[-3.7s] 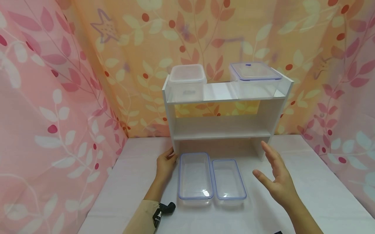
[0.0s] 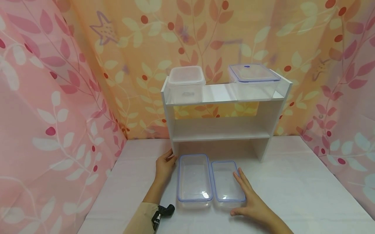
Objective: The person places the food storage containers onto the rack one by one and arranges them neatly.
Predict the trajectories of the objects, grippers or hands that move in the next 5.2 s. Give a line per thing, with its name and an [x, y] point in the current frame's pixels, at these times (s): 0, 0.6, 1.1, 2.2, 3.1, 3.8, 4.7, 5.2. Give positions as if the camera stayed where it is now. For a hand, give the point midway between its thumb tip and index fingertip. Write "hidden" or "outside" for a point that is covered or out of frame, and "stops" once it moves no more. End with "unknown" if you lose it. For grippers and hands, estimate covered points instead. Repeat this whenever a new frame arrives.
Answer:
small clear container with blue-rimmed lid: [228, 184] [228, 184] [229, 183] [232, 178] [233, 178] [234, 174] [229, 164] [225, 157]
right hand: [232, 194] [231, 194] [232, 193] [237, 187] [238, 186] [241, 185] [236, 173] [231, 164]

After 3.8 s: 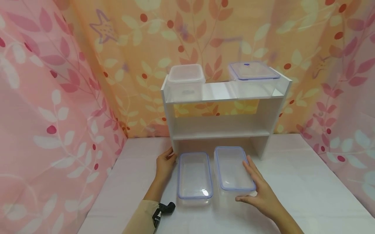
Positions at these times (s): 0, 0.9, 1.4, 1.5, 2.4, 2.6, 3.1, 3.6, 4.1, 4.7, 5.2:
small clear container with blue-rimmed lid: [234, 172] [229, 162] [224, 155] [223, 153] [215, 144] [211, 142] [204, 139] [200, 135] [197, 131] [193, 127] [190, 125]
right hand: [240, 182] [236, 170] [231, 162] [230, 160] [221, 149] [217, 147] [210, 143] [204, 139] [201, 134] [197, 130] [193, 127]

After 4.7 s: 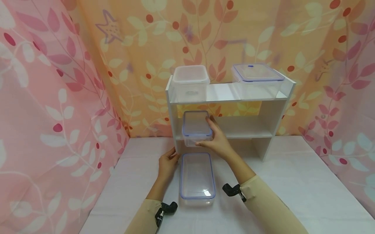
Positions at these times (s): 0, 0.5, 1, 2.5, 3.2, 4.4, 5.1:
small clear container with blue-rimmed lid: [197, 127] [194, 125] [192, 124] stops
right hand: [200, 130] [196, 127] [195, 125] [196, 129] [197, 139] [198, 169] [206, 178]

